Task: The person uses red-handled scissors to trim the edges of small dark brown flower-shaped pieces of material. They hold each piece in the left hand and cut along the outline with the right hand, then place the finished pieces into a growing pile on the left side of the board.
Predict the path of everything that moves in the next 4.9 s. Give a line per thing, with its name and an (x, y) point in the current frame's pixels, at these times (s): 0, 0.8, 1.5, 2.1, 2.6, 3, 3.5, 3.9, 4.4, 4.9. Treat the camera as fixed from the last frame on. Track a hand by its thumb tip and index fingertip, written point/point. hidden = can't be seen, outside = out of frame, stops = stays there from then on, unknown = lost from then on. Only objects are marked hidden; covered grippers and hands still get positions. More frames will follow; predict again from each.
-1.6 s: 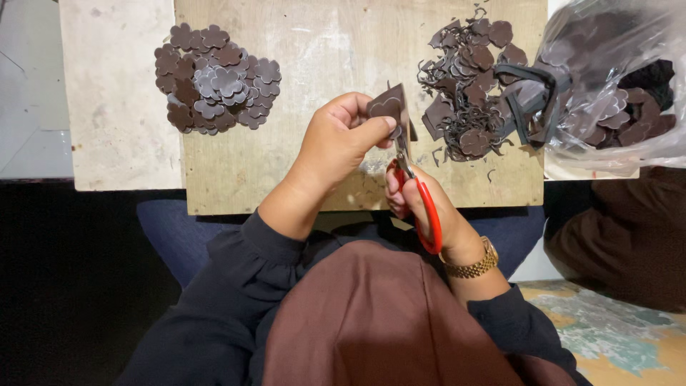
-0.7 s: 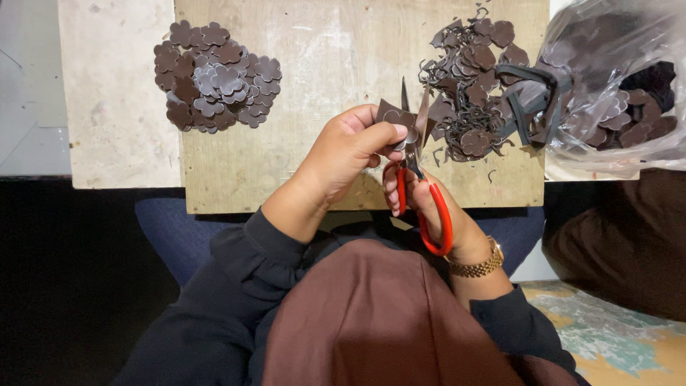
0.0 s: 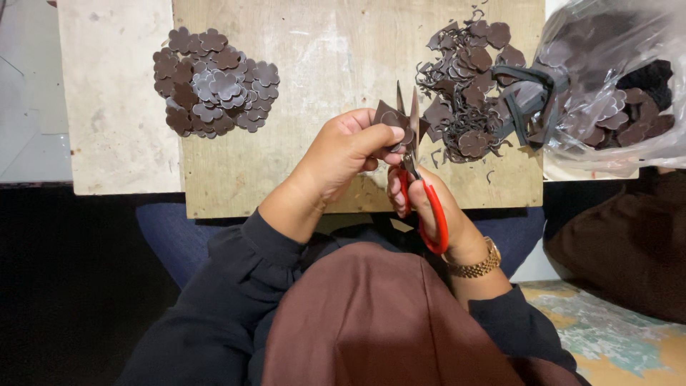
red-handled scissors: (413, 169) (413, 166) (424, 168) (440, 161) (407, 178) (410, 175) (411, 176) (408, 176) stops
dark brown flower-shaped piece: (397, 123) (395, 121) (398, 114) (394, 109) (385, 114) (388, 114) (389, 116) (390, 117) stops
left hand: (396, 130)/(395, 136) (395, 124)/(392, 127) (400, 120)/(399, 122) (395, 114)/(394, 112) (388, 123)/(387, 113) (391, 126)/(389, 115) (389, 126)/(381, 110) (384, 126)/(370, 105) (382, 128)/(371, 106) (385, 129)/(377, 111)
right hand: (418, 182)/(391, 189) (415, 175)/(400, 190) (424, 181)/(414, 195) (439, 175)/(419, 185) (406, 197)/(387, 196) (412, 189)/(396, 199) (414, 191)/(400, 204) (412, 191)/(401, 208) (409, 192)/(395, 206) (409, 191)/(395, 203)

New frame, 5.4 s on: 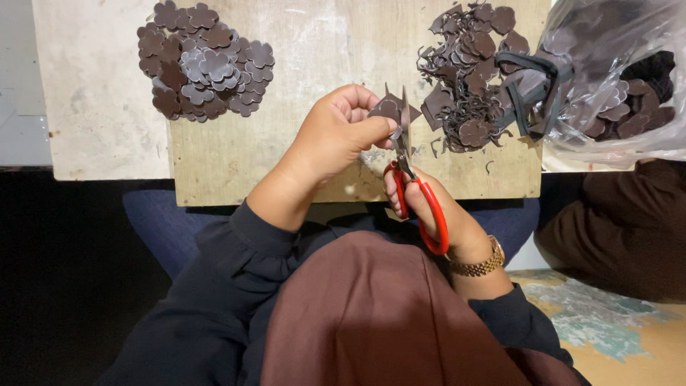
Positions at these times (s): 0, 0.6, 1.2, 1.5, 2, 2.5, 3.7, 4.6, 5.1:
left hand: (389, 123)/(386, 112) (387, 125)/(377, 106) (390, 120)/(383, 109) (390, 121)/(384, 116) (396, 118)/(395, 114) (399, 125)/(397, 125) (392, 116)/(394, 116) (384, 110)/(383, 104) (394, 117)/(388, 119)
right hand: (411, 187)/(390, 196) (410, 185)/(395, 195) (411, 183)/(389, 190) (413, 187)/(390, 192) (419, 178)/(387, 194) (420, 175)/(395, 185) (412, 175)/(400, 191) (403, 176)/(400, 197) (409, 172)/(396, 187)

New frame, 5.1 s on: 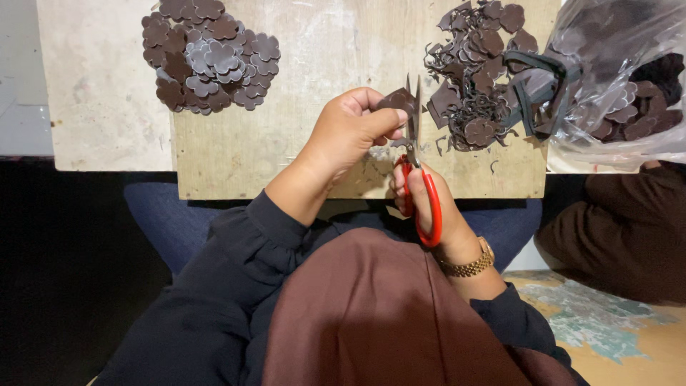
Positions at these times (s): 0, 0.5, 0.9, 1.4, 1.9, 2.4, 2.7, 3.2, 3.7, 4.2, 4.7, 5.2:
left hand: (399, 114)/(394, 116) (394, 109)/(389, 111) (394, 108)/(391, 107) (393, 110)/(388, 110) (389, 109)/(385, 109) (393, 114)/(388, 99) (392, 114)/(383, 98) (393, 112)/(388, 102) (391, 113)/(387, 107) (395, 116)/(397, 118) (401, 115)/(401, 115) (403, 117)/(397, 120)

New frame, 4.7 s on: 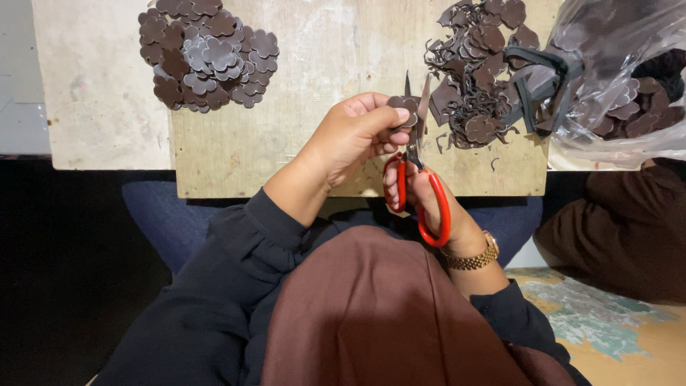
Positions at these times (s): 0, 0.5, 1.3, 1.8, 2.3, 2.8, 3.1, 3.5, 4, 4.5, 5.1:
dark brown flower-shaped piece: (402, 113) (404, 115) (400, 112) (398, 113) (396, 111) (386, 113) (386, 112) (388, 108) (384, 103) (385, 100) (381, 96)
left hand: (400, 112)/(401, 113) (402, 114)/(397, 118) (397, 104)/(396, 108) (395, 105)/(400, 109) (394, 101)/(400, 103) (388, 104)/(391, 106) (388, 108)/(387, 104) (397, 113)/(397, 115) (391, 107)/(392, 111) (391, 102)/(394, 110) (385, 101)/(386, 106)
right hand: (420, 174)/(389, 184) (417, 163)/(400, 180) (414, 166)/(395, 174) (415, 169)/(393, 176) (412, 164)/(396, 183) (409, 170)/(399, 189) (403, 168)/(398, 188) (413, 166)/(397, 184) (411, 166)/(399, 187) stops

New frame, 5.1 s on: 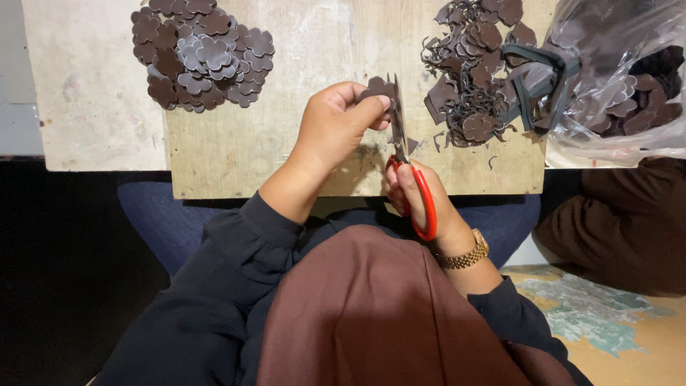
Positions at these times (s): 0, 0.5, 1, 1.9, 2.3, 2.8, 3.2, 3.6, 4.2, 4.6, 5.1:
red-handled scissors: (402, 153) (402, 154) (403, 155) (402, 153) (402, 155) (406, 156) (408, 156) (408, 150) (408, 150) (419, 142) (439, 138)
dark brown flower-shaped piece: (378, 94) (378, 102) (377, 103) (380, 103) (387, 111) (391, 110) (397, 109) (398, 106) (389, 101) (387, 100) (382, 105)
left hand: (382, 100)/(383, 105) (386, 109)/(385, 111) (385, 109)/(384, 114) (384, 110)/(383, 118) (387, 116)/(389, 112) (393, 112)/(393, 113) (398, 108)/(396, 111) (399, 107)/(396, 112) (389, 104)/(391, 104) (391, 118)/(393, 94) (387, 108)/(391, 104)
right hand: (404, 164)/(394, 186) (404, 170)/(390, 184) (406, 171)/(393, 187) (403, 168)/(391, 184) (406, 171)/(385, 180) (411, 168)/(385, 179) (416, 168)/(385, 179) (409, 162)/(390, 178) (407, 159)/(393, 182) (418, 148)/(403, 167) (428, 141)/(415, 132)

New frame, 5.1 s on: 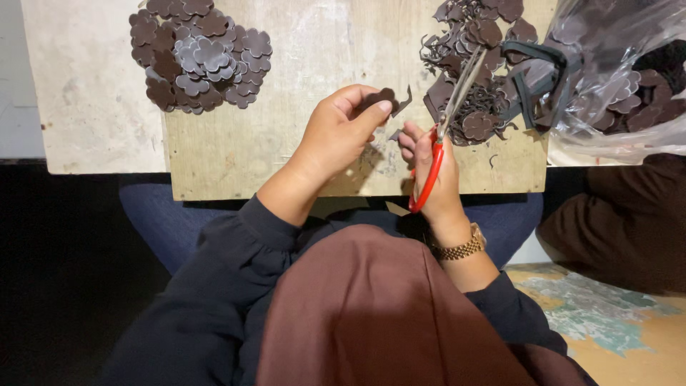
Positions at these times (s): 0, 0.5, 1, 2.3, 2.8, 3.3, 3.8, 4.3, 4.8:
red-handled scissors: (438, 136) (455, 138) (467, 139) (544, 144) (544, 148) (543, 148) (461, 109) (445, 123) (428, 133)
angular dark brown piece with flower outline: (438, 98) (438, 98) (438, 98) hidden hidden (474, 97) (424, 44) (404, 57) (414, 66)
left hand: (386, 107)/(390, 102) (321, 99)/(313, 95) (331, 62)/(325, 64) (481, 152)/(457, 51) (482, 113)/(479, 105) (479, 92)/(487, 61) (411, 53)/(405, 19) (392, 58)/(386, 54) (404, 69)/(395, 67)
right hand: (427, 140)/(415, 130) (433, 137)/(427, 145) (428, 136)/(420, 144) (514, 123)/(494, 139) (515, 121)/(508, 129) (514, 116)/(506, 126) (437, 122)/(460, 123) (427, 152)/(415, 131) (426, 165)/(394, 150)

